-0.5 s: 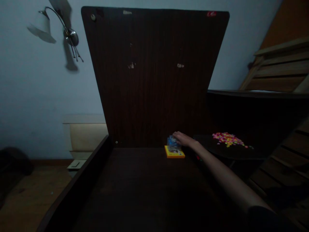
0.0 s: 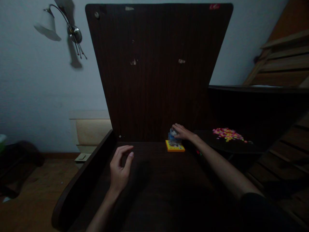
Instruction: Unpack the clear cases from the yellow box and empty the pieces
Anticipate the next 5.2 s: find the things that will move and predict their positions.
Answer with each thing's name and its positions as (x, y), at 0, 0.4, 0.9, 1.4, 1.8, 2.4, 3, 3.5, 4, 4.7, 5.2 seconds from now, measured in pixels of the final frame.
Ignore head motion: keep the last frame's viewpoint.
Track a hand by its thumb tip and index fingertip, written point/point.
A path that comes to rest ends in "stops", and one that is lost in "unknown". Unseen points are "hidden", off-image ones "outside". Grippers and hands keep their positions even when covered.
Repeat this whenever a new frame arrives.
small clear plastic case: (174, 132) (155, 152) (144, 161) (140, 162) (140, 160) (124, 149) (132, 153) (118, 145) (117, 150) (112, 156) (113, 155)
small yellow pieces: hidden hidden hidden hidden (144, 162) (123, 153) (126, 154) (129, 154) stops
left hand: (132, 153)/(133, 149) (157, 159)/(148, 142) (151, 164)/(147, 153) (143, 166)/(138, 155) (140, 167)/(133, 154) (123, 156)/(124, 146) (120, 160)/(132, 157) (119, 150)/(113, 142) (119, 153)/(108, 149) (116, 159)/(107, 159) (129, 158)/(123, 152)
right hand: (176, 136)/(172, 132) (157, 157)/(152, 150) (151, 164)/(145, 160) (144, 165)/(138, 159) (143, 150)/(143, 148) (163, 149)/(160, 150) (179, 140)/(176, 136) (177, 140)/(174, 136) (178, 140)/(174, 135) (177, 141)/(174, 136) (171, 146)/(171, 138)

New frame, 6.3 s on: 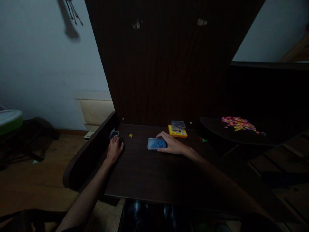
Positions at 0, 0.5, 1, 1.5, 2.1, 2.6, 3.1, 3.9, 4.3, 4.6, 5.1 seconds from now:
clear case for blue pieces: (157, 144) (153, 151) (152, 155) (153, 151) (124, 135) (121, 132) (128, 132) (129, 133) (129, 132) (133, 131) (134, 131)
small blue pieces: hidden hidden hidden (153, 154) (125, 139) (122, 134) (125, 134) (129, 135) (129, 135) hidden hidden
left hand: (122, 142)/(122, 137) (149, 161)/(146, 143) (154, 161)/(151, 148) (149, 158)/(143, 141) (125, 142)/(119, 132) (122, 140)/(119, 129) (127, 140)/(129, 131) (127, 140)/(129, 131) (126, 140)/(128, 130) (125, 140)/(132, 132) (125, 141)/(133, 132)
right hand: (159, 150)/(157, 140) (155, 158)/(151, 147) (155, 162)/(152, 151) (154, 138)/(151, 135) (140, 128)/(138, 131) (133, 135)/(128, 132) (132, 136)/(127, 132) (133, 137)/(127, 134) (131, 137)/(127, 134) (129, 137)/(127, 133) (132, 135)/(129, 133)

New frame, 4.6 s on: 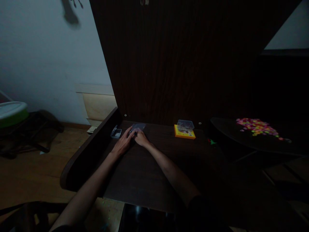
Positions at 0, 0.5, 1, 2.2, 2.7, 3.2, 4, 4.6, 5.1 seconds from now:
clear case for blue pieces: (136, 130) (137, 129) (130, 128) (126, 120) (124, 120) (124, 121) (123, 124) stops
clear case for dark pieces: (185, 124) (185, 124) (185, 124) (185, 124) (185, 124) (185, 124) (185, 124) (185, 123) (179, 126)
left hand: (128, 139)/(135, 130) (128, 140)/(137, 131) (128, 135)/(130, 125) (129, 128)/(131, 129) (129, 127)/(130, 126) unknown
right hand: (132, 135)/(130, 131) (135, 133)/(131, 131) (134, 133)/(131, 131) (139, 131)/(138, 124) (139, 131)/(138, 128) (139, 132)/(138, 130) (179, 124)/(178, 120) (187, 129)/(184, 120) (181, 132)/(177, 125)

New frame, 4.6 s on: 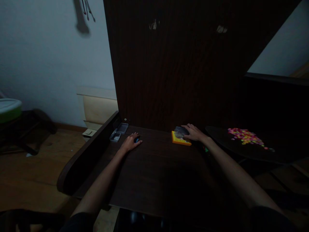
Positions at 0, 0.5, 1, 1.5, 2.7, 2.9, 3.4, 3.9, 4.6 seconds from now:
clear case for dark pieces: (182, 130) (176, 133) (154, 152) (150, 154) (125, 133) (127, 133) (132, 134) stops
left hand: (142, 141)/(140, 137) (142, 145)/(140, 134) (155, 160)/(151, 146) (153, 162)/(149, 148) (125, 141)/(125, 130) (127, 141)/(127, 131) (129, 141)/(131, 132) stops
right hand: (184, 136)/(181, 127) (178, 138)/(175, 131) (158, 158)/(151, 150) (153, 161)/(150, 153) (135, 134)/(132, 133) (134, 136)/(131, 133) (134, 137)/(131, 134) (134, 137)/(131, 134) (131, 139)/(129, 136)

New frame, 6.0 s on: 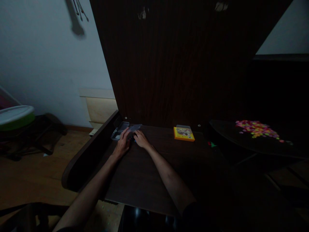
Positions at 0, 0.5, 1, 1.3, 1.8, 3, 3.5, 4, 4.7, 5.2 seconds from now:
clear case for dark pieces: (133, 131) (134, 131) (135, 131) (131, 131) (128, 128) (136, 125) stops
left hand: (129, 139)/(131, 131) (130, 139)/(133, 131) (129, 140)/(133, 132) (129, 139)/(130, 130) (130, 134)/(124, 125) (131, 132)/(134, 133) (132, 132)/(136, 128) (140, 139)/(139, 132) stops
right hand: (134, 136)/(130, 134) (131, 137)/(130, 133) (134, 136)/(131, 133) (136, 136)/(133, 135) (137, 136)/(134, 130) (137, 135)/(139, 128) (156, 150)/(153, 141) (186, 138)/(182, 131) (184, 133)/(182, 131) (183, 134)/(180, 128)

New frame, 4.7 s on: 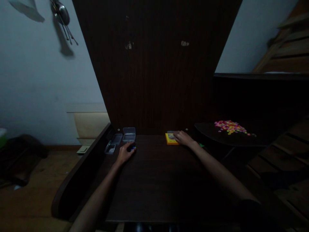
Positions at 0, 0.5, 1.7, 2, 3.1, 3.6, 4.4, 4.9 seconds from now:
clear case with pale pieces: (173, 135) (173, 135) (144, 160) (140, 162) (136, 160) (135, 159) (130, 156) (131, 156)
left hand: (135, 149)/(135, 144) (136, 148)/(135, 142) (144, 167)/(140, 153) (143, 168)/(140, 155) (136, 165)/(136, 152) (137, 164)/(135, 152) (135, 162)/(132, 151) (134, 160)/(130, 149)
right hand: (175, 138)/(173, 137) (175, 139)/(171, 134) (147, 167)/(140, 158) (144, 168)/(140, 160) (140, 165)/(133, 164) (139, 163)/(132, 161) (134, 160)/(128, 158) (135, 156)/(127, 148)

